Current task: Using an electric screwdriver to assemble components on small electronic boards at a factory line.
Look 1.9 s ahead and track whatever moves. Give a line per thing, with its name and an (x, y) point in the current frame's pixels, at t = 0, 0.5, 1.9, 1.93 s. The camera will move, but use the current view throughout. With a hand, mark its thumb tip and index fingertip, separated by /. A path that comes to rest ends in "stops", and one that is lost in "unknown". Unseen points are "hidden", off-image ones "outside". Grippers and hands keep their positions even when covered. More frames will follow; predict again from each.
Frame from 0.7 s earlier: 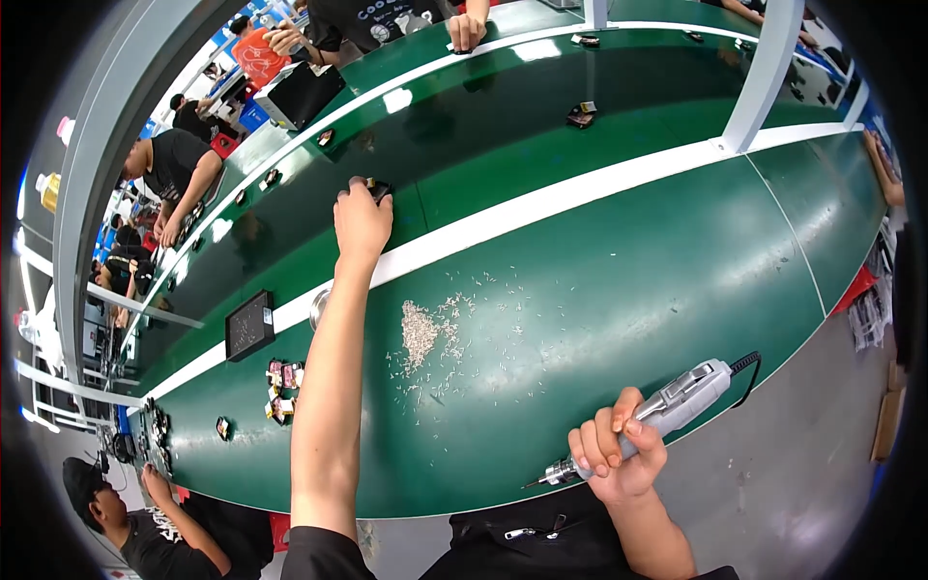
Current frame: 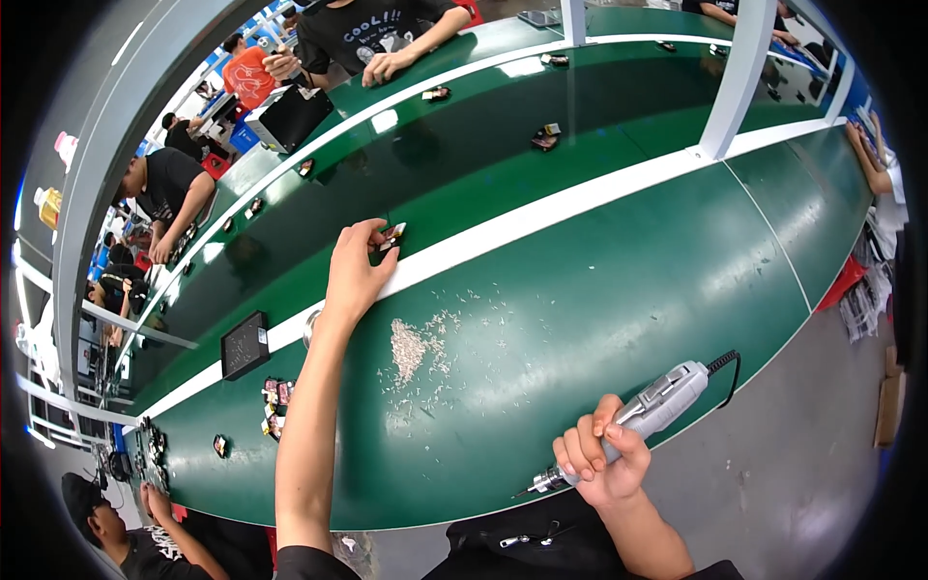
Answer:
gray electric screwdriver: (639, 416) (635, 422) (618, 473) (618, 473)
small black electronic board assembly: (389, 238) (392, 243) (497, 474) (496, 475)
left hand: (389, 251)/(380, 223) (391, 257)/(401, 223) (474, 486)/(497, 466) (474, 486)/(496, 465)
right hand: (612, 424)/(603, 429) (613, 423)/(604, 427) (616, 470)/(606, 478) (616, 469)/(606, 478)

